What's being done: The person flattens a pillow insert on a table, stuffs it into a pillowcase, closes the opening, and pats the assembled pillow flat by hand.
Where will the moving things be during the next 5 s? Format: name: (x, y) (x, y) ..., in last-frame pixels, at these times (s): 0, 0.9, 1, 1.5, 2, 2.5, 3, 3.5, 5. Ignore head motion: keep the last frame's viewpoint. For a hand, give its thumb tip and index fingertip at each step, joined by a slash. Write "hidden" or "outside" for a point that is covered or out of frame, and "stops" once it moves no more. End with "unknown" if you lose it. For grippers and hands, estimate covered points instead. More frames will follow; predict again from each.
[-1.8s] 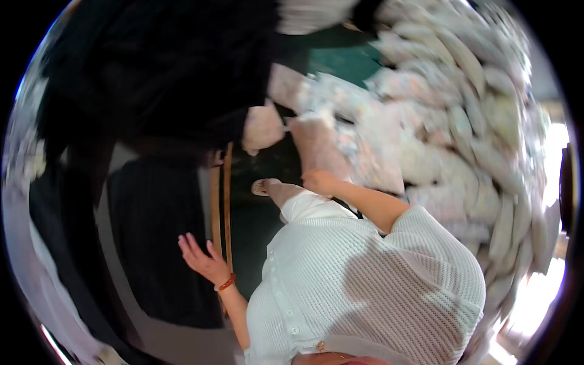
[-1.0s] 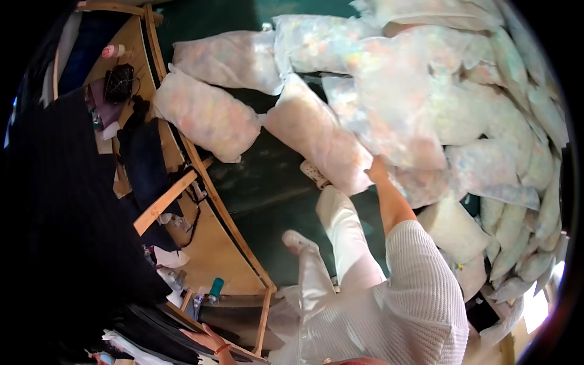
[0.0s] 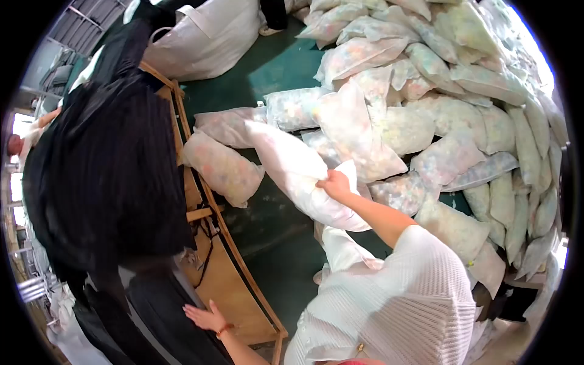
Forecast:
white pillow insert with multicolored foam filling: (301, 175) outside (199, 353) (191, 355) (186, 344) outside outside (170, 342) outside
left hand: (208, 300)/(185, 303) outside outside outside (180, 352)/(172, 358) outside outside (191, 353)/(178, 355) outside
right hand: (318, 184)/(323, 179) (215, 337)/(210, 345) (205, 315)/(200, 318) (195, 353)/(175, 352) (182, 342)/(165, 338) (145, 318)/(128, 309) (125, 338)/(112, 336) (181, 344)/(163, 341) (133, 325)/(119, 324)

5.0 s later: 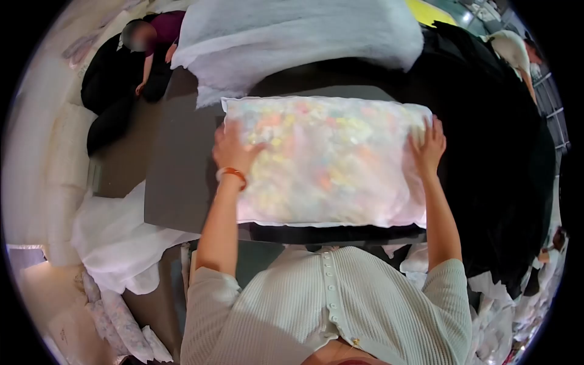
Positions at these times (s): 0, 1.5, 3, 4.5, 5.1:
white pillow insert with multicolored foam filling: (327, 162) (383, 197) (374, 192) (361, 181) (352, 184)
black velvet zippered pillowcase: (328, 234) (311, 175) (286, 182) (414, 168) (422, 173)
left hand: (264, 145)/(237, 121) (302, 167)/(304, 159) (317, 122)/(317, 118) (363, 87)/(363, 84) (411, 114)/(395, 111)
right hand: (411, 135)/(426, 118) (424, 210)/(421, 215) (409, 175)/(406, 180) (403, 159)/(412, 153) (377, 151)/(393, 142)

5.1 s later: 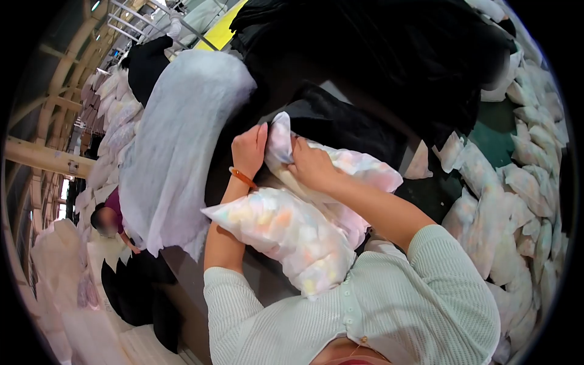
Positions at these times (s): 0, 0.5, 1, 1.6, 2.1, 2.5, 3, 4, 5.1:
white pillow insert with multicolored foam filling: (306, 205) (310, 208) (311, 209) (284, 226) (304, 220) (309, 220) (303, 225) (302, 221) (329, 210)
black velvet zippered pillowcase: (339, 128) (323, 117) (297, 138) (264, 162) (261, 172) (250, 198) (248, 207) (254, 187) (356, 156)
left hand: (266, 125)/(262, 135) (281, 137)/(271, 146) (298, 171)/(290, 173) (242, 221)/(239, 228) (225, 220)/(223, 220) (239, 234)/(230, 233) (245, 230)/(242, 233) (259, 275)/(232, 262) (333, 162)/(323, 142)
right hand: (290, 168)/(292, 148) (286, 165)/(290, 142) (282, 130)/(289, 114) (272, 215)/(268, 199) (267, 231)/(245, 221) (254, 209)/(257, 207) (254, 232)/(246, 221) (367, 127)/(369, 107) (344, 175)/(339, 172)

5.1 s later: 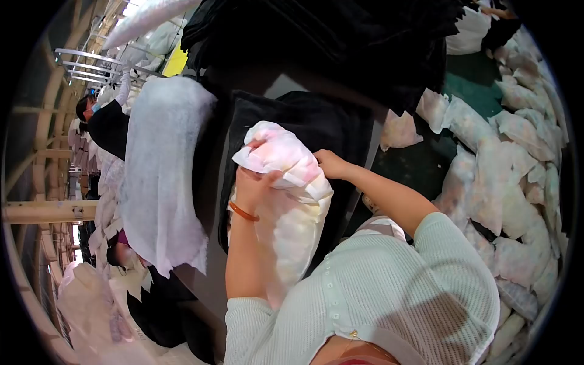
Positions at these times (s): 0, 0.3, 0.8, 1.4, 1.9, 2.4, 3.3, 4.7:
white pillow insert with multicolored foam filling: (287, 210) (259, 200) (248, 200) (273, 207) (276, 212) (275, 202) (259, 202) (253, 210)
black velvet zippered pillowcase: (315, 146) (307, 175) (305, 180) (303, 155) (299, 145) (306, 140) (298, 162) (264, 205)
left hand: (280, 163)/(268, 145) (233, 150)/(231, 142) (219, 145)/(223, 141) (277, 166)/(270, 154) (294, 149)/(295, 142) (282, 165)/(288, 145) (297, 230)/(298, 202) (282, 208)/(287, 204)
right hand: (308, 167)/(305, 165) (291, 170)/(284, 166) (287, 165)/(289, 163) (301, 157)/(300, 159) (284, 169)/(286, 156) (299, 155)/(302, 144) (289, 162)/(291, 146) (262, 257)/(269, 250)

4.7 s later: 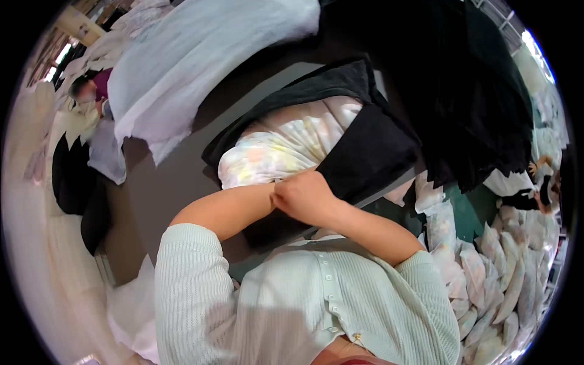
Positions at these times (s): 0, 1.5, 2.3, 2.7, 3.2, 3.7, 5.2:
white pillow insert with multicolored foam filling: (287, 146) (232, 166) (249, 151) (258, 151) (261, 148) (264, 136) (255, 148)
black velvet zippered pillowcase: (333, 155) (252, 199) (220, 193) (228, 191) (231, 194) (241, 171) (250, 166)
left hand: (317, 167)/(322, 167) (240, 215)/(229, 211) (226, 206)/(219, 201) (230, 181)/(219, 185) (240, 186)/(226, 187) (235, 153)/(223, 165) (221, 169)/(215, 164)
right hand: (275, 198)/(287, 196) (254, 190)/(224, 183) (252, 207)/(251, 208) (244, 211)/(241, 210) (262, 203)/(256, 205) (252, 192)/(242, 192) (230, 137)/(232, 126)

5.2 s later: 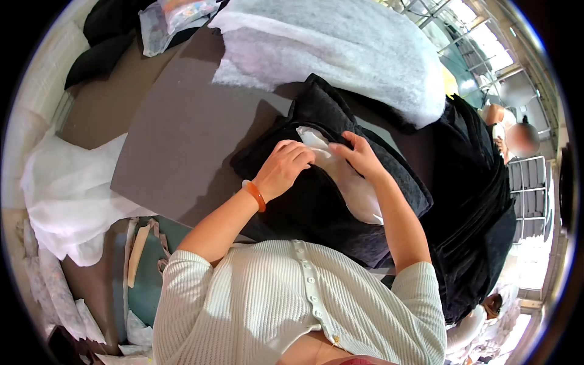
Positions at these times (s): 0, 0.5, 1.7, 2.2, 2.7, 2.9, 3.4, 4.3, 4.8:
white pillow insert with multicolored foam filling: (347, 180) (359, 221) (390, 217) (392, 214) (385, 210) (375, 202) (377, 185) (382, 196) (390, 213)
black velvet zippered pillowcase: (328, 187) (341, 189) (352, 191) (359, 195) (363, 198) (357, 201) (357, 198) (350, 194) (356, 196)
left hand: (307, 166)/(311, 160) (314, 171)/(317, 170) (305, 134)/(304, 138) (325, 156)/(317, 156) (327, 155)/(319, 155) (325, 148)/(319, 149) (309, 140)/(321, 123) (288, 132)/(285, 127) (320, 143)/(322, 142)
right hand: (331, 148)/(336, 140) (320, 185)/(333, 177) (332, 180)/(347, 174) (345, 176)/(358, 174) (341, 191)/(351, 186) (321, 169)/(327, 169) (319, 137)/(333, 140) (343, 150)/(347, 156) (362, 177)/(366, 181)

